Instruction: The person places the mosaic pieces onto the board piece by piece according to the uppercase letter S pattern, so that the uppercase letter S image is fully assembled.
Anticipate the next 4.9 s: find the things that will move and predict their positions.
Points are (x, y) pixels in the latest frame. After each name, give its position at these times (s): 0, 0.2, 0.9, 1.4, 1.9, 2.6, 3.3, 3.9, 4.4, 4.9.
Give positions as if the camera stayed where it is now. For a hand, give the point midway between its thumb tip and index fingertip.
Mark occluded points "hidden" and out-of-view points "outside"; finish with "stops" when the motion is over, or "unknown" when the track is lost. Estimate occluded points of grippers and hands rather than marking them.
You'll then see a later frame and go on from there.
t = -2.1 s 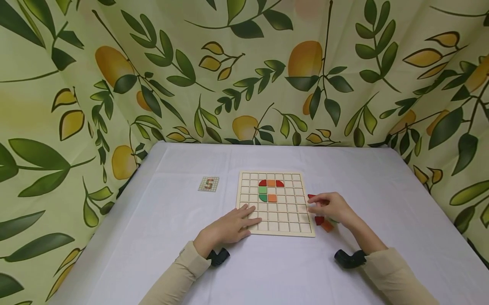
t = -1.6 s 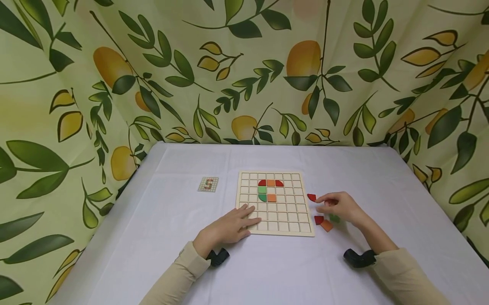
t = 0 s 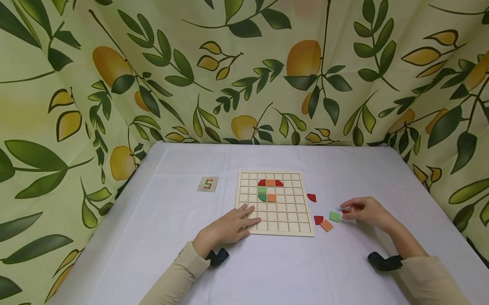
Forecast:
red quarter-circle mosaic piece: (346, 213) (346, 213) (346, 213) (347, 214) (346, 212) (341, 208) (335, 206) (329, 205) (323, 203) (317, 202)
right hand: (346, 215) (347, 216) (351, 218) (352, 218) (353, 217) (347, 212) (340, 210) (333, 208) (327, 207) (321, 205)

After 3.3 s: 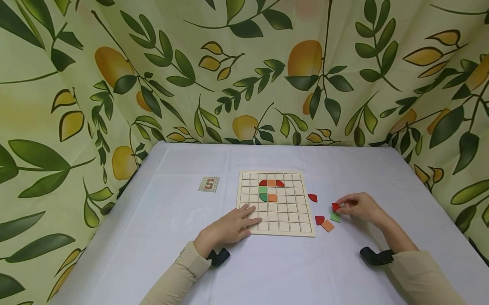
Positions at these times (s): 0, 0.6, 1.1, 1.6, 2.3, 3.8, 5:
red quarter-circle mosaic piece: (336, 207) (330, 205) (324, 203) (318, 202) (309, 199) (293, 198) (282, 197)
right hand: (341, 211) (334, 208) (328, 207) (322, 206) (312, 203) (296, 200) (285, 199)

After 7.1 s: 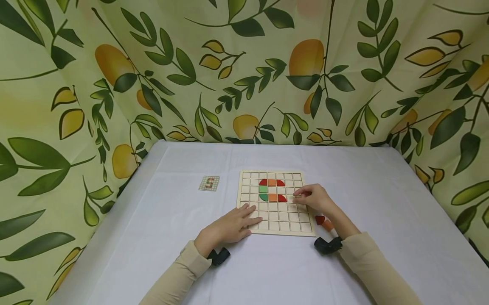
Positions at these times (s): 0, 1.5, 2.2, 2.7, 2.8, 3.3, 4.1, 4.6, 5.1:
light green square mosaic piece: (337, 217) (337, 217) (337, 217) (336, 217) (336, 217) (336, 216) (335, 214) (329, 212) (322, 210)
right hand: (297, 200) (328, 210) (338, 216) (341, 220) (341, 220) (342, 221) (340, 218) (334, 216) (327, 214)

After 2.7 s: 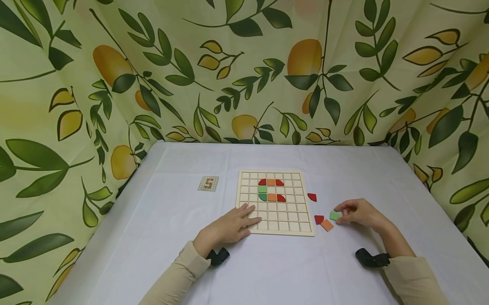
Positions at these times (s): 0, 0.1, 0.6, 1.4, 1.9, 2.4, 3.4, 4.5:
light green square mosaic piece: (335, 216) (335, 216) (335, 216) (334, 213) (328, 211) (321, 209) (309, 208) (296, 205)
right hand: (340, 220) (340, 220) (341, 221) (339, 217) (333, 216) (325, 213) (313, 211) (300, 207)

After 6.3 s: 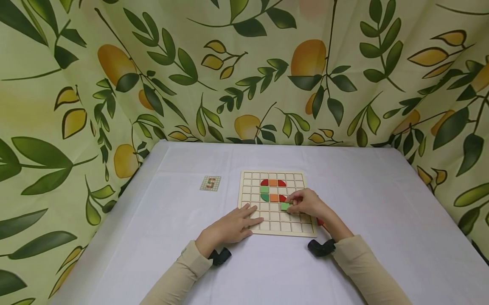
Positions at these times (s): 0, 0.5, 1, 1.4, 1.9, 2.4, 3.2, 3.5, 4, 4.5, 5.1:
right hand: (289, 208) (289, 209) (288, 209) (289, 208) (298, 208) (305, 212) (318, 218) (321, 220) (323, 223) (323, 224) (319, 221)

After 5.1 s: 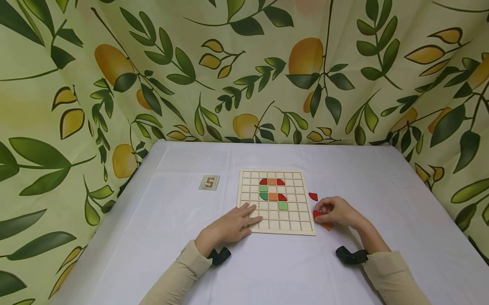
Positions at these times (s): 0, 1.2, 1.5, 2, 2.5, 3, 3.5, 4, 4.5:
red quarter-circle mosaic piece: (317, 214) (303, 214) (299, 214) (292, 214) (286, 214) stops
right hand: (318, 219) (304, 218) (300, 218) (293, 218) (287, 218) stops

